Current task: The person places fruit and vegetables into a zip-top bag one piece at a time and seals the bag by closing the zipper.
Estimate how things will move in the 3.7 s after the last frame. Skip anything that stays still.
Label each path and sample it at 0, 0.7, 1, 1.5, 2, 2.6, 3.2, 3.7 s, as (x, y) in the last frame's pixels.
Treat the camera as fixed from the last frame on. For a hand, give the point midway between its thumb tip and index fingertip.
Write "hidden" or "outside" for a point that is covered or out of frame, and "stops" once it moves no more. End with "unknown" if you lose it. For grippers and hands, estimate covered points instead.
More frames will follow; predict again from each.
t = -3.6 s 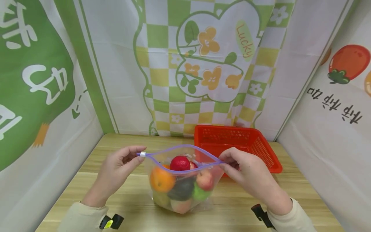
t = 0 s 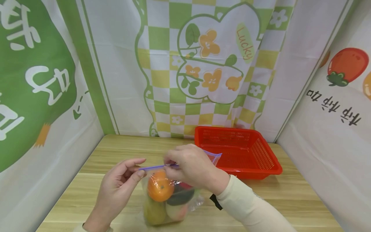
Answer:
clear zip-top bag of fruit: (173, 191) (174, 192) (175, 192) (173, 192) (172, 191) (174, 192) (175, 192) (162, 187)
left hand: (139, 166) (135, 165) (133, 164) (129, 163) (126, 163) (139, 167) (151, 185) (139, 174)

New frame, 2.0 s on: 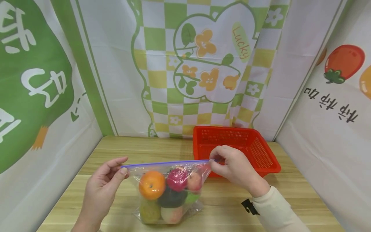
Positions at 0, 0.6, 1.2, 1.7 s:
clear zip-top bag of fruit: (170, 191) (172, 192) (173, 192) (160, 187)
left hand: (123, 164) (136, 168) (149, 186) (137, 175)
right hand: (206, 161) (197, 166) (185, 184) (173, 173)

